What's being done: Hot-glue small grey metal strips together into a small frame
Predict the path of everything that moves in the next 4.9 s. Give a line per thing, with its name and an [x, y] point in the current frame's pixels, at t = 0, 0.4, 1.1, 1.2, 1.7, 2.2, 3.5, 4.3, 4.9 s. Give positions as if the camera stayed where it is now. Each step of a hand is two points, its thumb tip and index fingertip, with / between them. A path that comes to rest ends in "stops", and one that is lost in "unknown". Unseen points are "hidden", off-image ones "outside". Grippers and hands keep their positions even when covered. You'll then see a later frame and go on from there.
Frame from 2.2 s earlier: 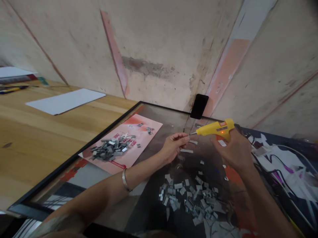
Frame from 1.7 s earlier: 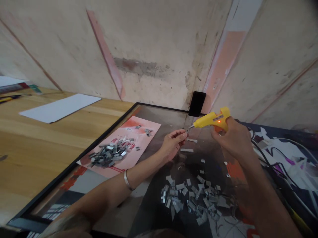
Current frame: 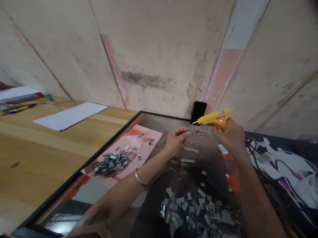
right hand: [215, 127]/[222, 124] [216, 131]/[223, 125] [217, 131]/[224, 126] [217, 132]/[223, 127] [217, 131]/[224, 127] [218, 131]/[226, 127] stops

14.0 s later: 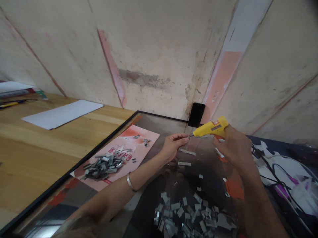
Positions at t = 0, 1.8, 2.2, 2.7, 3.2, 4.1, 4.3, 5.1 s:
yellow hot glue gun: [213, 128] [223, 150] [225, 152] stops
small grey metal piece: [189, 137] [176, 159] [175, 162] stops
left hand: [189, 139]/[187, 136] [174, 162]/[176, 159] stops
right hand: [217, 136]/[222, 132] [221, 152]/[223, 149] [184, 165]/[182, 159] [182, 165]/[181, 162] stops

